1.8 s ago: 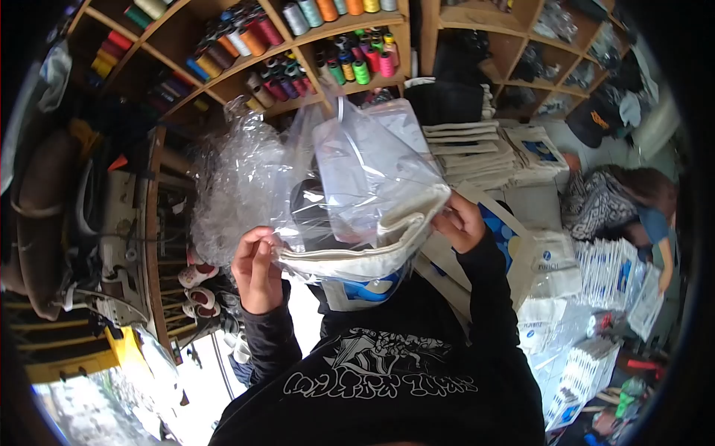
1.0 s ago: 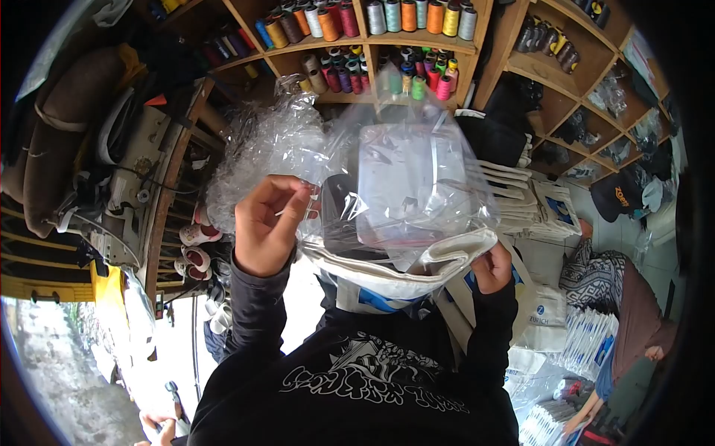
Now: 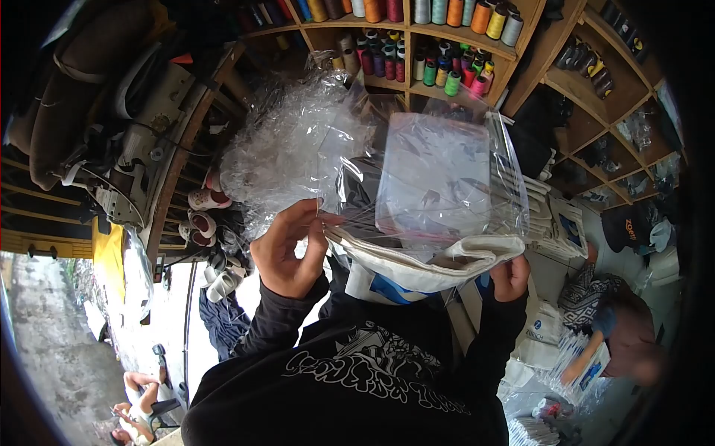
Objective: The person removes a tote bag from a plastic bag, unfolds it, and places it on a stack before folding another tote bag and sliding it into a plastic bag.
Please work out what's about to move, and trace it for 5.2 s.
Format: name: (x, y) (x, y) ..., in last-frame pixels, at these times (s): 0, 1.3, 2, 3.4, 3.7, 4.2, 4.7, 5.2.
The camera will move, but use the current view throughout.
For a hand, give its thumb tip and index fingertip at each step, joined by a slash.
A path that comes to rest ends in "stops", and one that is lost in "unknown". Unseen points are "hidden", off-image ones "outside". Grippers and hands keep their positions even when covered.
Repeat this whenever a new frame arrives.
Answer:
cream tote bag with blue circle print: (416, 271) (418, 274) (425, 273) (399, 235) (402, 236) (404, 233) (405, 208) (384, 171)
clear plastic sleeve: (419, 173) (425, 178) (437, 185) (410, 165) (420, 176) (420, 188) (414, 182) (371, 210)
left hand: (321, 225)/(313, 201) (312, 231)/(312, 225) (350, 257)/(349, 242) (332, 215)/(328, 207) (348, 238)/(348, 226) (345, 247)/(347, 236) (304, 185)/(313, 164) (276, 193)/(286, 191)
right hand: (492, 260)/(495, 243) (490, 266)/(495, 246) (486, 266)/(489, 245) (463, 240)/(463, 226) (457, 251)/(457, 242) (450, 259)/(451, 251) (488, 225)/(499, 198) (475, 227)/(470, 219)

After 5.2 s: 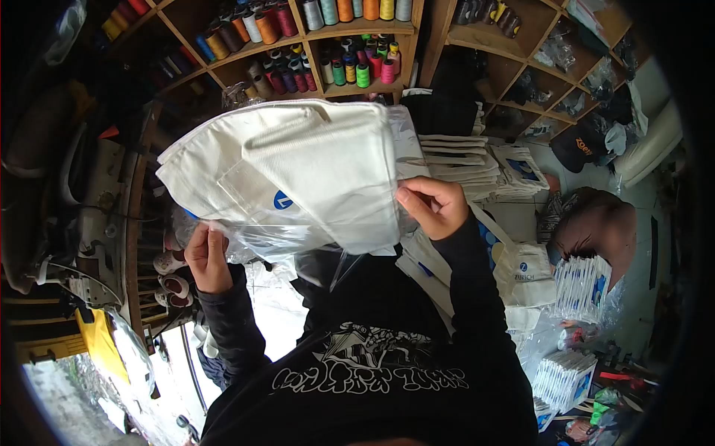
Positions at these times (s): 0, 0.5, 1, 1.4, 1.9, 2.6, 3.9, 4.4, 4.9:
cream tote bag with blue circle print: (302, 178) (303, 192) (297, 191) (293, 191) (311, 187) (344, 128) (368, 151) stops
clear plastic sleeve: (302, 217) (302, 221) (300, 223) (296, 222) (311, 187) (342, 128) (367, 156) stops
left hand: (218, 231)/(226, 227) (205, 233)/(207, 224) (187, 224)/(194, 213) (167, 225)/(180, 215) (164, 202)/(169, 191) (194, 107)/(202, 103) (303, 190)/(304, 187) (326, 193)/(320, 176) (403, 221)/(405, 214)
right hand: (402, 199)/(396, 193) (402, 189)/(399, 181) (408, 174)/(408, 166) (428, 183)/(429, 175) (462, 173)/(462, 173) (473, 110)/(474, 105) (419, 196)/(418, 196) (398, 198)/(402, 184) (410, 223)/(414, 215)

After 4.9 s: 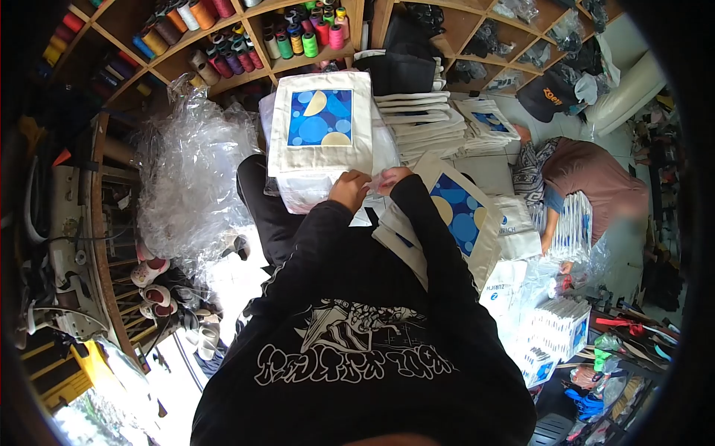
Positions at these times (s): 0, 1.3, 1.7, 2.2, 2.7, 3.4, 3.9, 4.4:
left hand: (368, 188)/(369, 181) (377, 191)/(378, 186) (376, 187)/(375, 182) (376, 189)/(377, 183) (375, 188)/(377, 182) (371, 192)/(372, 183) (356, 192)/(353, 186) (162, 296)/(156, 294)

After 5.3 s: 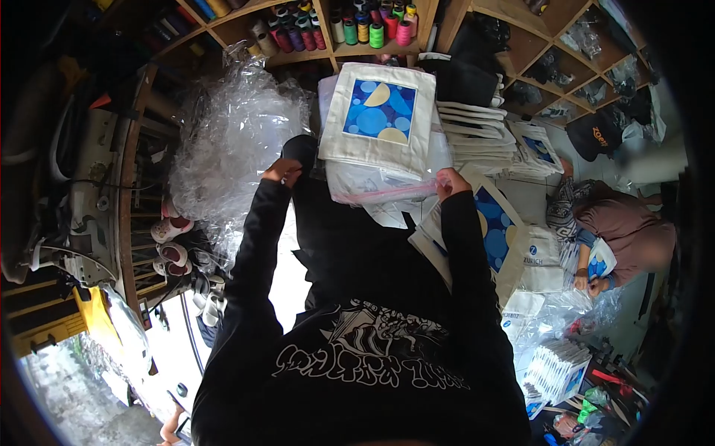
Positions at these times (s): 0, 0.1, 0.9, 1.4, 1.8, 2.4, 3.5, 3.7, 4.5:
left hand: (298, 173)/(297, 166) (304, 167)/(305, 158) (310, 171)/(320, 164) (312, 165)/(316, 155) (312, 165)/(314, 160) (314, 161)/(313, 160) (312, 148)/(311, 150) (312, 149)/(312, 153) (314, 162)/(315, 157)
right hand: (437, 184)/(441, 173) (436, 187)/(437, 174) (430, 189)/(430, 184) (429, 190)/(429, 181) (430, 188)/(430, 183) (435, 184)/(435, 182) (443, 169)/(440, 170) (439, 166)/(439, 170) (432, 173)/(438, 171)

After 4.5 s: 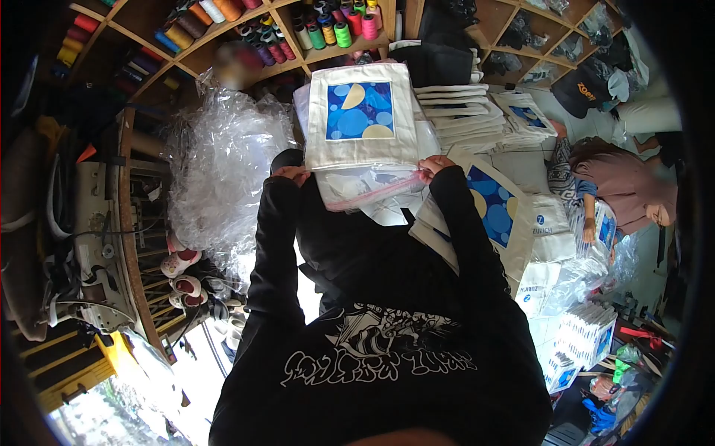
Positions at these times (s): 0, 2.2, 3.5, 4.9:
cream tote bag with blue circle print: (361, 116) (588, 281) (521, 297) (544, 289)
clear plastic sleeve: (361, 118) (588, 281) (521, 297) (544, 289)
left hand: (303, 174)/(303, 169) (543, 308)/(555, 305) (502, 258)/(515, 237) (460, 225)/(466, 203)
right hand: (422, 162)/(428, 159) (594, 337)/(594, 304) (532, 310)/(534, 315) (552, 263)/(558, 259)

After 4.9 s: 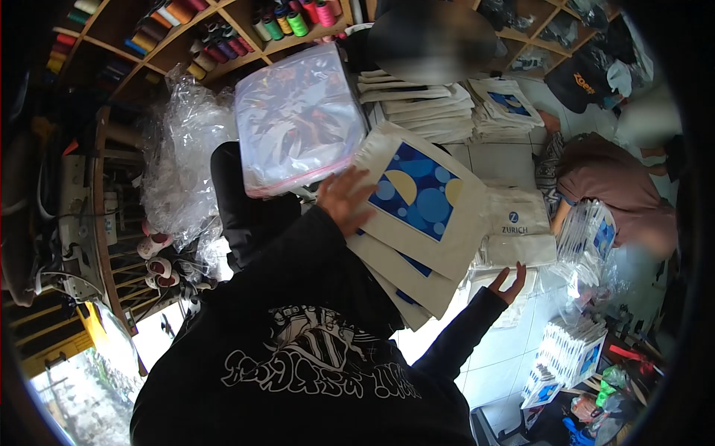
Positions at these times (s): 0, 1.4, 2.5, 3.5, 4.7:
clear plastic sleeve: (299, 117) (297, 108) (269, 108) (292, 112) (286, 110)
left hand: (369, 214)/(375, 188) (275, 120)/(276, 115) (196, 130)/(223, 116) (294, 148)/(289, 120) (293, 144)/(288, 124)
right hand: (510, 270)/(520, 265) (293, 128)/(297, 127) (277, 133)/(275, 136) (305, 148)/(304, 149) (305, 141)/(305, 138)

